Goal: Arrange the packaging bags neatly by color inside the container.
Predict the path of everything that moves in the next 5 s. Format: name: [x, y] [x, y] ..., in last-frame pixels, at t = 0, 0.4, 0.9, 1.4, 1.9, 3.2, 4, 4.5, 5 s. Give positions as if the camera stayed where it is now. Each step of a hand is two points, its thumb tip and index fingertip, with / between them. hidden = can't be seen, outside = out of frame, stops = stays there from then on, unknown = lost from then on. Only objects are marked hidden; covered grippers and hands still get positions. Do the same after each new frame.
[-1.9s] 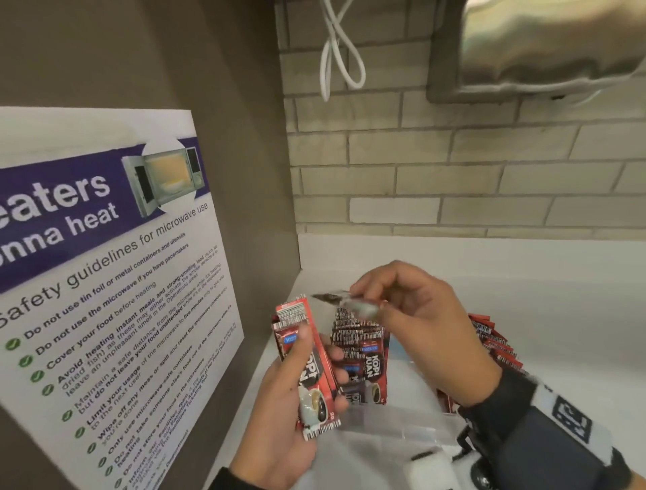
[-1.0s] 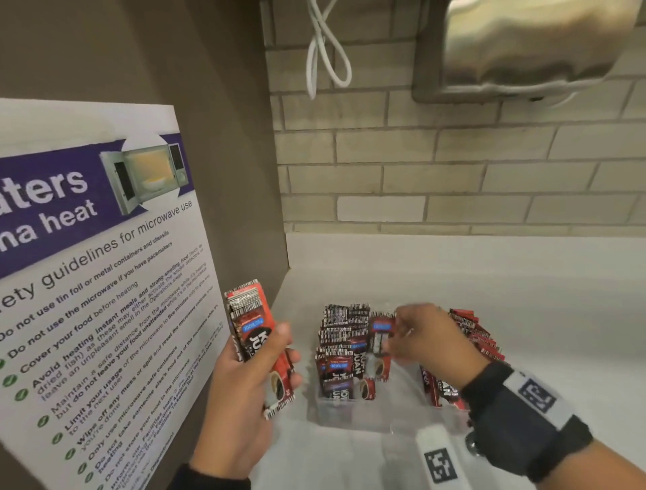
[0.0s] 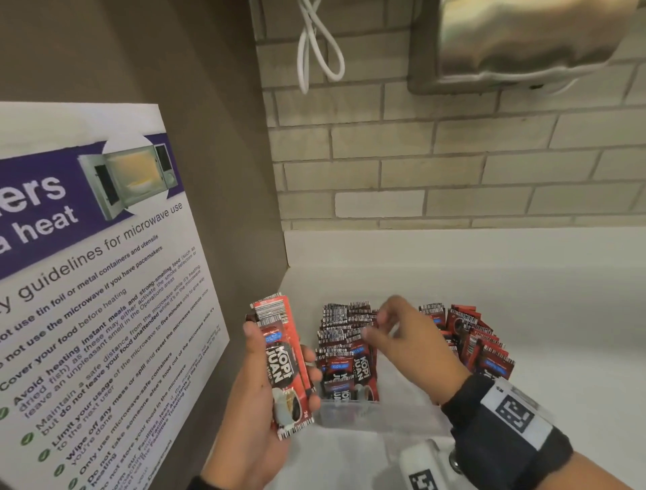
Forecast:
small bunch of red coffee sachets: [282, 364] [305, 368] [305, 355] [295, 356] [316, 352] [390, 353] [404, 338] [414, 334] [422, 350]
left hand: [248, 326]/[314, 350] [329, 351]/[351, 341] [332, 364]/[345, 343] [306, 341]/[331, 341] [346, 367]/[326, 334] [359, 366]/[391, 357] [359, 377]/[343, 358] [411, 325]/[376, 324] [419, 401]/[437, 405]
right hand: [362, 327]/[379, 324] [302, 384]/[322, 341] [373, 305]/[372, 292] [359, 319]/[366, 309] [379, 317]/[386, 324] [383, 313]/[358, 317] [385, 310]/[359, 311] [397, 321]/[365, 316] [396, 323]/[384, 331]

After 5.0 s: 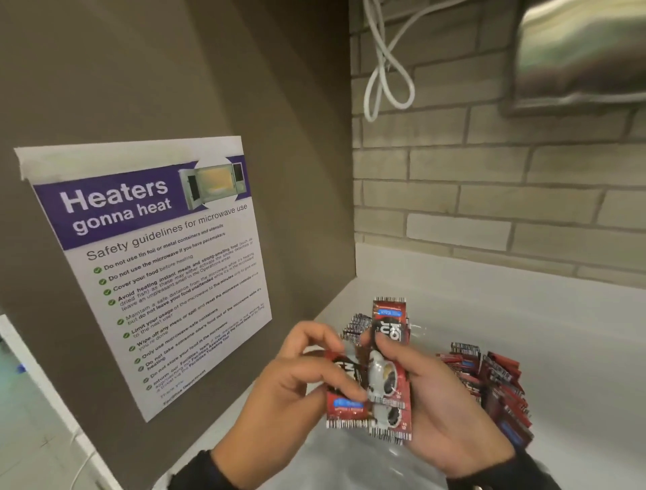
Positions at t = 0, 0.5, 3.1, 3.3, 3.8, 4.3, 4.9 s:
small bunch of red coffee sachets: [389, 368] [397, 358] [371, 321] [363, 313] [392, 337] [380, 384] [374, 382]
left hand: [355, 403]/[360, 409] [358, 397]/[327, 343] [377, 337]/[368, 253] [362, 320]/[371, 241] [377, 345]/[391, 287] [303, 380]/[316, 332] [349, 426]/[355, 373]
right hand: [372, 336]/[357, 338] [368, 339]/[362, 332] [367, 325]/[363, 289] [368, 336]/[366, 296] [375, 350]/[373, 322] [369, 407]/[371, 393] [356, 412]/[390, 377]

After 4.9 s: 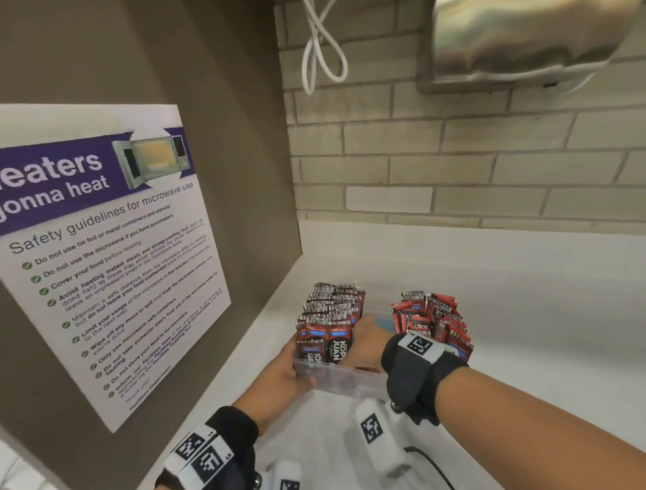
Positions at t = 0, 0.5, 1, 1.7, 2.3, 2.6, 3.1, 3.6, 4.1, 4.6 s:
thick bunch of red coffee sachets: [412, 314] [412, 314] [412, 314] [412, 314] [412, 314] [412, 314] [412, 314] [412, 314] [412, 314] [429, 329]
left hand: [328, 381]/[325, 335] [308, 380]/[319, 346] [347, 355]/[294, 304] [332, 347]/[294, 298] [331, 354]/[286, 302] [324, 359]/[278, 306] [328, 377]/[320, 330] [318, 369]/[286, 321] [342, 322]/[353, 292] [420, 352]/[386, 307]
right hand: [329, 370]/[351, 335] [329, 349]/[363, 323] [331, 356]/[351, 330] [329, 364]/[328, 346] [336, 370]/[327, 356] [343, 367]/[338, 356] [335, 357]/[342, 355] [375, 344]/[375, 350] [445, 262]/[436, 255] [446, 262]/[439, 250]

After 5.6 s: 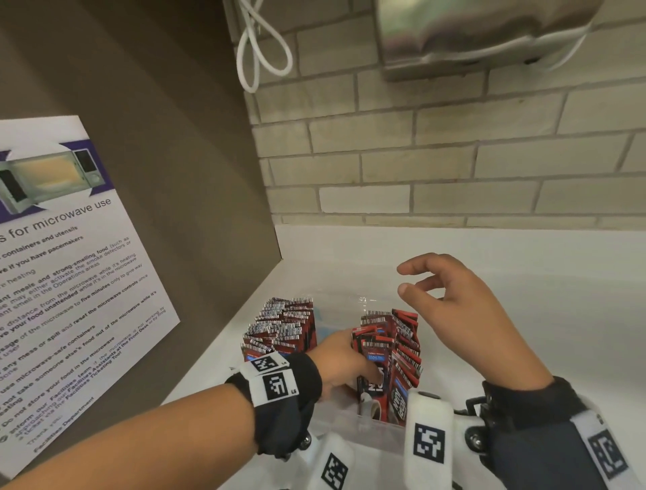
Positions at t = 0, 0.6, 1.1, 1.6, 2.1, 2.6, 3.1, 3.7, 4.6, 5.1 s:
thick bunch of red coffee sachets: [374, 359] [359, 335] [284, 284] [198, 356] [203, 363] [218, 380] [116, 358] [98, 380] [104, 395] [87, 382]
red and black Kopi Juan sachet: hidden hidden hidden [272, 337] [268, 327] [299, 323] [296, 347] [281, 370] hidden hidden
red and black Kopi Juan sachet: hidden hidden hidden hidden hidden hidden [192, 350] [184, 368] [240, 374] [234, 312]
left hand: [378, 381]/[393, 358] [369, 342]/[375, 312] [314, 289]/[321, 261] [277, 334]/[300, 312] [277, 332]/[285, 319] [288, 372]/[287, 343] [195, 339]/[195, 316] [186, 357]/[186, 333] [229, 363]/[258, 344] [196, 333]/[221, 325]
right hand: [400, 282]/[395, 271] [399, 283]/[392, 271] [304, 319]/[331, 245] [249, 380]/[253, 320] [259, 352]/[303, 333] [277, 344]/[286, 328] [299, 345]/[302, 336] [287, 370]/[285, 365] [252, 337]/[247, 326] [267, 337]/[251, 340]

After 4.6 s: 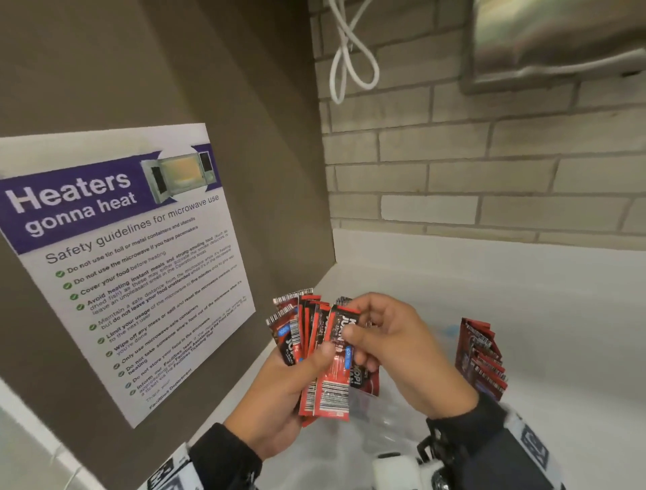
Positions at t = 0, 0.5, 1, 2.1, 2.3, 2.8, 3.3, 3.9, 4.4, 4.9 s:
thick bunch of red coffee sachets: [306, 349] [283, 335] [301, 341] [268, 309] [266, 317] [301, 340] [284, 323] [290, 294] [290, 299] [292, 347]
red and black Kopi Juan sachet: [337, 361] [340, 302] [338, 368] [348, 369] [351, 371] hidden hidden hidden hidden hidden
red and black Kopi Juan sachet: hidden hidden hidden hidden hidden [315, 362] [325, 301] [347, 327] [356, 344] [354, 373]
left hand: [343, 346]/[351, 335] [302, 318]/[317, 314] [337, 363]/[334, 328] [303, 313]/[290, 302] [303, 314]/[290, 310] [323, 326]/[343, 334] [331, 325]/[325, 307] [328, 329]/[314, 302] [323, 318]/[314, 299] [319, 364]/[309, 349]
right hand: [342, 329]/[340, 318] [365, 328]/[360, 328] [345, 326]/[338, 294] [350, 377]/[364, 381] [347, 371]/[366, 377] [331, 335]/[336, 320] [357, 333]/[345, 336] [366, 317]/[364, 293] [360, 353]/[370, 353] [363, 381]/[380, 363]

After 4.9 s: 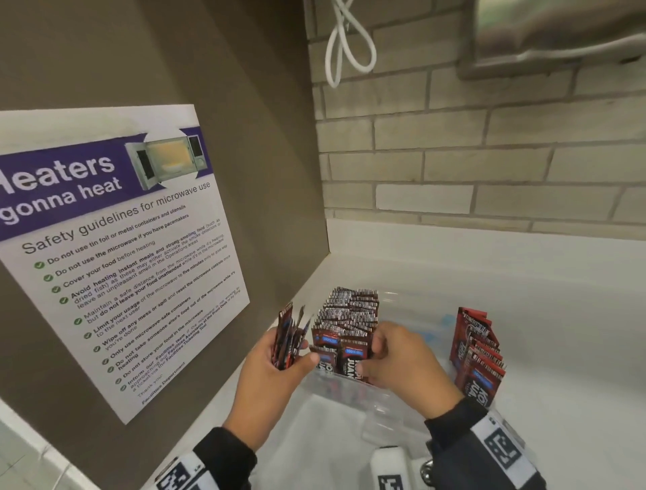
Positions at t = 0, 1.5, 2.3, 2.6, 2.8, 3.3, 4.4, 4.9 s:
thick bunch of red coffee sachets: [289, 338] [268, 337] [282, 322] [281, 297] [306, 310] [274, 303] [283, 316] [325, 317]
red and black Kopi Juan sachet: hidden [282, 340] [341, 290] [333, 300] [342, 327] [358, 346] [365, 349] hidden
left hand: [316, 355]/[306, 341] [273, 318]/[294, 321] [315, 313]/[318, 307] [318, 322]/[309, 305] [317, 326]/[327, 316] [299, 319]/[297, 308] [314, 325]/[308, 320] [319, 280]/[359, 297]
right hand: [361, 371]/[378, 353] [397, 327]/[383, 311] [358, 311]/[348, 318] [368, 318]/[341, 313] [351, 318]/[339, 313] [369, 355]/[368, 358] [370, 354]/[366, 362] [337, 295]/[339, 273]

